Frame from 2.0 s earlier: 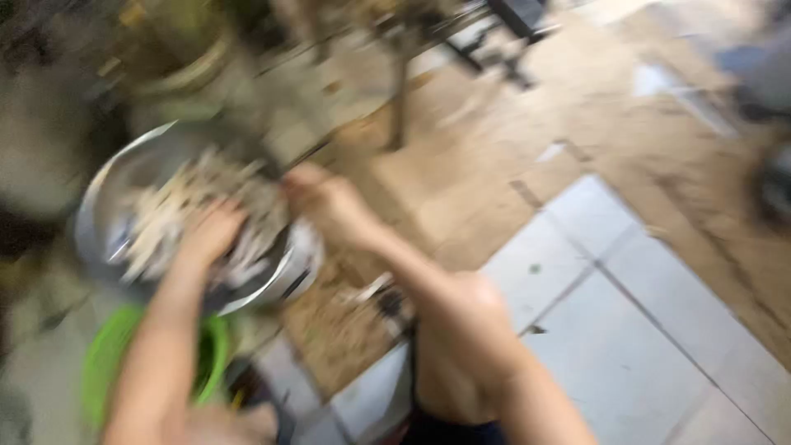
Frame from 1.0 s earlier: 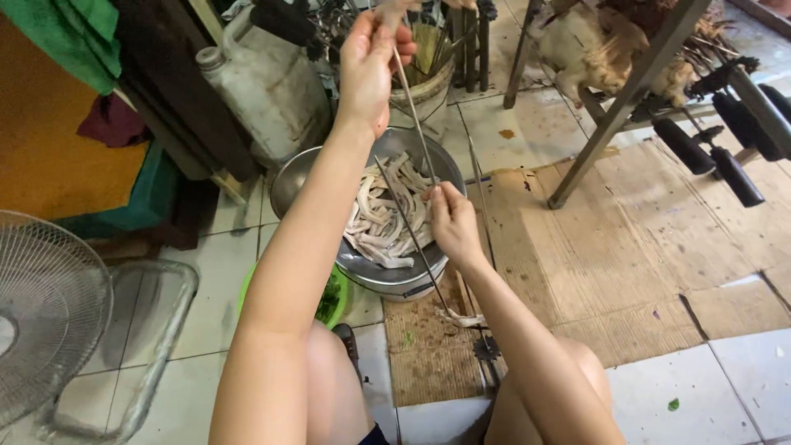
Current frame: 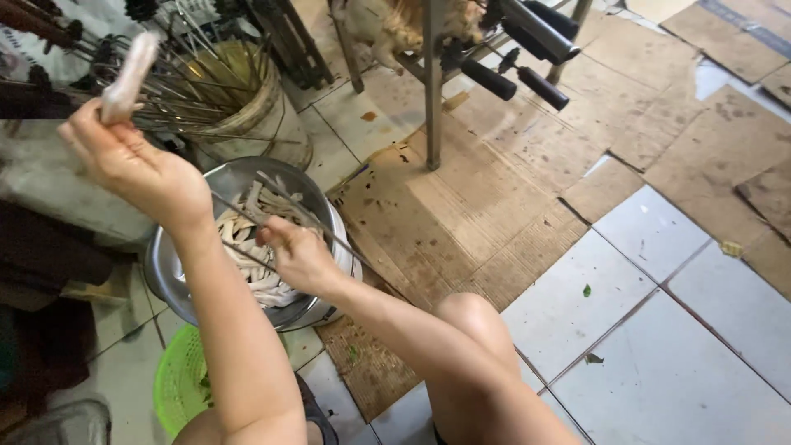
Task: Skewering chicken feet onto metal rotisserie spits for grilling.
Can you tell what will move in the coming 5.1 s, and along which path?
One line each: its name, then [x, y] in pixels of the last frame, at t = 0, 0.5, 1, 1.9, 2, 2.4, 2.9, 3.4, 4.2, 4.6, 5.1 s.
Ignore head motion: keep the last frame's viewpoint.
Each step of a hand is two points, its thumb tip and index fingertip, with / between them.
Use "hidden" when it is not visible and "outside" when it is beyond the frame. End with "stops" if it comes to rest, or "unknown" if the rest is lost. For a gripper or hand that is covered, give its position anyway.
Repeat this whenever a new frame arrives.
three-pronged metal rotisserie spit: [274, 237] [294, 223] [293, 232] [318, 249] [320, 250] [331, 249] [363, 267] [380, 240] [378, 229] [333, 226] [309, 231]
pale raw chicken foot: [130, 78] [255, 147] [256, 173] [260, 160] [257, 157] [284, 151] [376, 209] [446, 286] [415, 299] [397, 307] [410, 277]
pale raw chicken foot: hidden hidden hidden hidden hidden hidden hidden hidden hidden [227, 168] [215, 129]
left hand: [109, 117]/[117, 104] [286, 172]/[248, 153] [256, 177]/[226, 127] [264, 182]/[250, 162] [259, 184]/[250, 158] [271, 176]/[272, 139] [371, 227]/[378, 200] [438, 291]/[460, 275] [313, 220]/[297, 211] [227, 162]/[233, 158] [158, 102]/[179, 119]
right hand: [268, 233]/[263, 235] [282, 225]/[280, 209] [290, 233]/[279, 202] [326, 218]/[323, 224] [327, 216]/[323, 224] [329, 212]/[328, 221] [411, 161]/[406, 167] [351, 199]/[346, 208] [360, 182]/[339, 184] [317, 211]/[305, 215] [291, 214]/[284, 221]

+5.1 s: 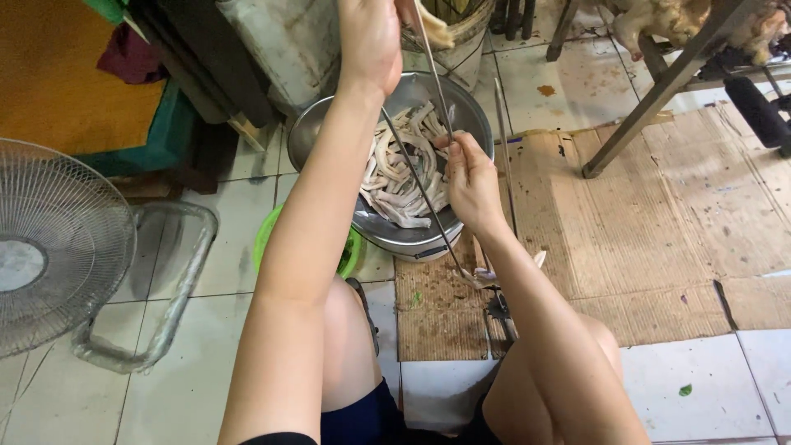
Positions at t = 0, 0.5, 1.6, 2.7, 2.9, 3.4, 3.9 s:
three-pronged metal rotisserie spit: [457, 167] [469, 161] [503, 152] [496, 161] [500, 158] [500, 169] [533, 189]
pale raw chicken foot: [534, 262] [543, 259] [498, 266] hidden hidden [509, 269] [536, 274]
pale raw chicken foot: [426, 22] hidden [472, 79] [467, 77] [470, 81] [491, 112] [521, 257]
left hand: outside [421, 25]/[418, 38] [438, 83]/[447, 63] [422, 81]/[443, 53] [430, 93]/[433, 70] [468, 126]/[480, 113] [504, 267]/[513, 245]
right hand: [451, 142]/[438, 145] [466, 130]/[450, 136] [450, 166]/[524, 99] [452, 167]/[512, 98] [451, 164]/[516, 98] [504, 163]/[512, 115] [537, 114]/[527, 142]

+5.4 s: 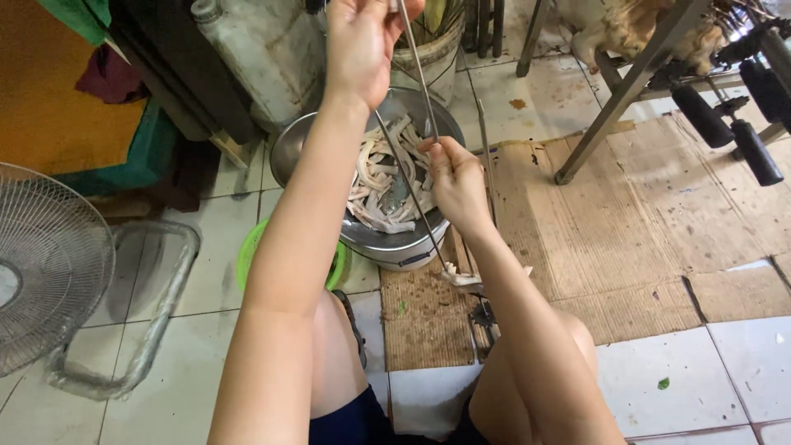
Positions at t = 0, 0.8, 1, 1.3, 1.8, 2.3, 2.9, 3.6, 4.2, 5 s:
three-pronged metal rotisserie spit: [441, 161] [435, 163] [431, 167] [443, 161] [450, 207] [455, 199] [500, 197] [536, 203] [511, 178] [478, 182]
pale raw chicken foot: [462, 278] hidden hidden hidden [480, 288] [482, 287] hidden hidden hidden hidden
pale raw chicken foot: [395, 6] [438, 47] [448, 57] [463, 71] [451, 78] [477, 85] [538, 253] [526, 286] [516, 288] [495, 288]
right hand: [432, 142]/[422, 152] [425, 141]/[408, 149] [418, 143]/[407, 148] [429, 147]/[424, 132] [480, 169]/[478, 171] [484, 166]/[474, 180] [495, 161]/[488, 145] [542, 151]/[521, 160] [508, 152]/[489, 162] [471, 150]/[457, 152]

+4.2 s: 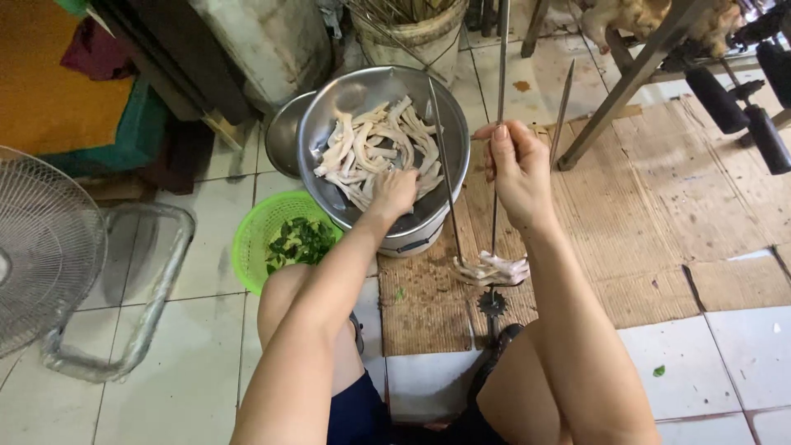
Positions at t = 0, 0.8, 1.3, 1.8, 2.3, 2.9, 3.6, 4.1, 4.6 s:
three-pronged metal rotisserie spit: [499, 155] [467, 159] [432, 153] [428, 154] [432, 142] [426, 136] [435, 151] [476, 167] [497, 167]
pale raw chicken foot: [502, 265] [482, 265] hidden hidden hidden hidden hidden hidden hidden
pale raw chicken foot: hidden [381, 73] [361, 42] outside outside outside [457, 75] [487, 77] [475, 97]
left hand: [417, 183]/[414, 183] [384, 59]/[383, 36] outside outside outside outside [445, 82]/[461, 71] [467, 94]/[489, 76] [506, 87]/[505, 89]
right hand: [497, 128]/[477, 138] [459, 126]/[446, 128] [424, 137]/[411, 138] [420, 127]/[411, 135] [427, 123]/[417, 133] [418, 117]/[406, 126] [417, 145]/[457, 98] [421, 172]/[509, 120] [451, 162]/[476, 133]

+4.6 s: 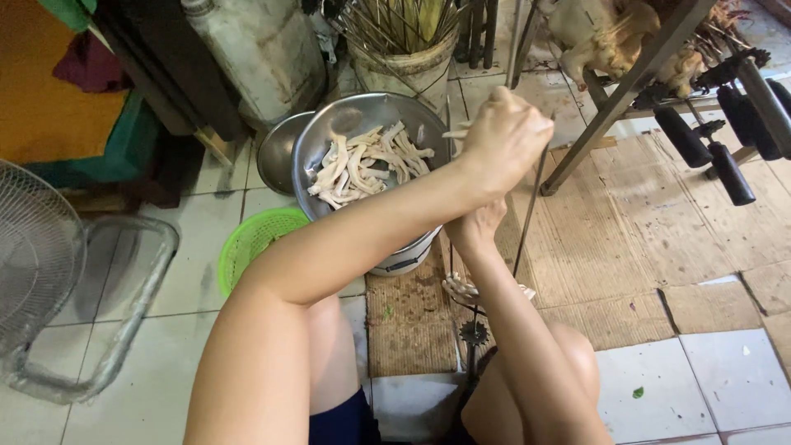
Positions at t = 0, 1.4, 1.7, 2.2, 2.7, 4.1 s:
three-pronged metal rotisserie spit: [492, 198] [470, 195] [469, 196] [461, 208] hidden [502, 207]
pale raw chicken foot: [476, 132] [450, 112] [452, 118] [470, 110] hidden [470, 284]
left hand: [505, 125]/[503, 127] [422, 122]/[438, 107] [420, 141]/[438, 111] [451, 127]/[468, 89] [467, 194]/[469, 195] [414, 223]/[418, 220]
right hand: [449, 191]/[473, 166] [428, 213]/[480, 152] [427, 212]/[481, 152] [436, 212]/[487, 154] unknown

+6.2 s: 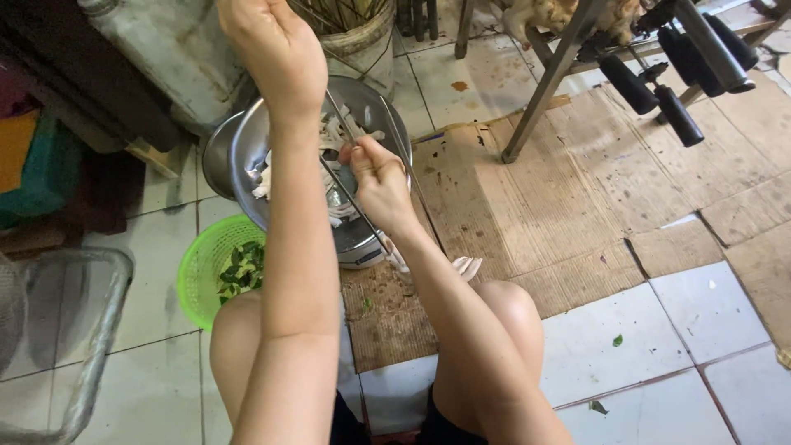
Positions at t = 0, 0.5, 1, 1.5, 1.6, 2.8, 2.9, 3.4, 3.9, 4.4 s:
three-pronged metal rotisserie spit: [365, 167] [362, 172] [390, 175] [390, 207] [396, 207] [405, 211] [405, 211] [407, 209] [407, 223] [415, 215]
pale raw chicken foot: hidden outside [404, 65] [407, 96] [413, 104] [433, 113] [435, 112] [442, 124] [451, 135] [459, 120]
left hand: outside/[268, 6] [276, 19]/outside [395, 82]/[372, 84] [387, 90]/[388, 115] [387, 90]/[390, 119] [416, 100]/[424, 109] [422, 98]/[419, 112] [424, 101]/[432, 117] [448, 138]/[433, 138] [426, 131]/[441, 97]
right hand: [354, 144]/[346, 159] [352, 148]/[349, 152] [393, 160]/[392, 146] [416, 201]/[410, 217] [419, 206]/[410, 223] [433, 205]/[419, 221] [433, 205]/[420, 221] [436, 206]/[426, 219] [446, 207]/[432, 225] [450, 205]/[438, 223]

